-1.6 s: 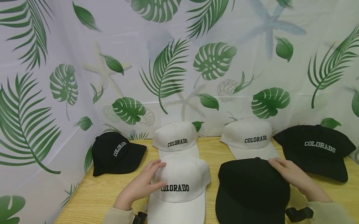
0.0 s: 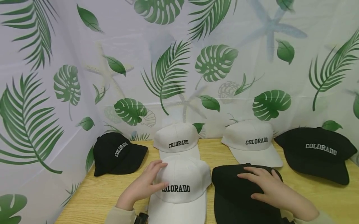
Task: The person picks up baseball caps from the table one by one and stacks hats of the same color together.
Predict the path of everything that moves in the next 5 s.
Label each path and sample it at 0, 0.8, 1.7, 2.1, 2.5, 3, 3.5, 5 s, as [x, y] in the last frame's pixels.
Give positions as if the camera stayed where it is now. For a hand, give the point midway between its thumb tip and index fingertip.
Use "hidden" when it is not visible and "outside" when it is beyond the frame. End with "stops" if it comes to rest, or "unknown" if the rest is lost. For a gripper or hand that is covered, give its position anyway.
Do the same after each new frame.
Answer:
black COLORADO baseball cap: [118, 154] [118, 154] [118, 154] [118, 154] [117, 154] [112, 155] [109, 156] [180, 123]
left hand: [175, 169] [171, 167] [135, 159] [132, 164] [132, 164] [131, 159] [129, 157] [170, 146]
right hand: [244, 180] [248, 180] [244, 175] [243, 176] [243, 177] [242, 177] [242, 177] [250, 159]

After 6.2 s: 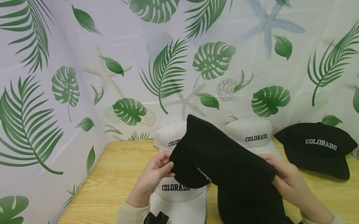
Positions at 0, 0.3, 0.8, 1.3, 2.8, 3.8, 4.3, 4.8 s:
black COLORADO baseball cap: [216, 154] [229, 161] [246, 174] [254, 180] [254, 186] [253, 189] stops
left hand: [181, 158] [190, 167] [212, 193] [231, 207] [231, 188] [234, 152] [227, 158] [230, 154]
right hand: [258, 163] [268, 155] [278, 149] [275, 148] [273, 158] [274, 163] stops

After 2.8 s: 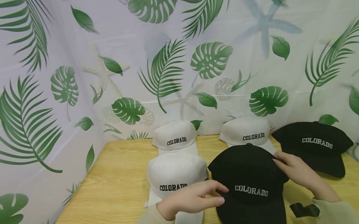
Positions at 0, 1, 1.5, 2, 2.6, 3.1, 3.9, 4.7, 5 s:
black COLORADO baseball cap: [250, 184] [249, 188] [248, 188] [249, 187] [250, 188] [253, 187] [254, 190] [256, 189] [256, 188]
left hand: [227, 187] [231, 151] [224, 157] [228, 153] [238, 148] [240, 147] [248, 155] [237, 155] [235, 157]

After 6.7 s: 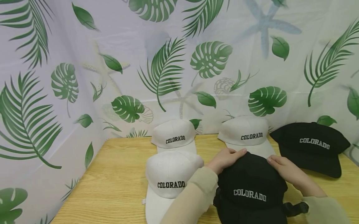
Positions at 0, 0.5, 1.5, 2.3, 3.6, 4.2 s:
left hand: [242, 151] [245, 149] [245, 150] [232, 150] [229, 155] [229, 155]

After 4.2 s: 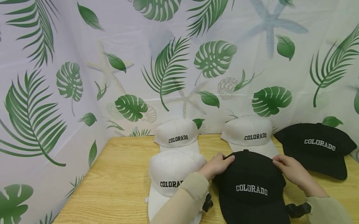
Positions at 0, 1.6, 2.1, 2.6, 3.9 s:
left hand: [232, 155] [235, 158] [231, 161] [230, 163] [233, 160]
right hand: [269, 158] [274, 153] unknown

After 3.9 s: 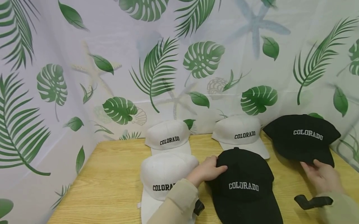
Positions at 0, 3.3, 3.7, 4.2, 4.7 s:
black COLORADO baseball cap: [303, 139] [252, 180] [246, 181] [247, 185] [248, 186]
left hand: [224, 159] [218, 150] [212, 154] [215, 160] [223, 151]
right hand: [312, 154] [283, 156] [269, 159] [270, 168] [265, 158]

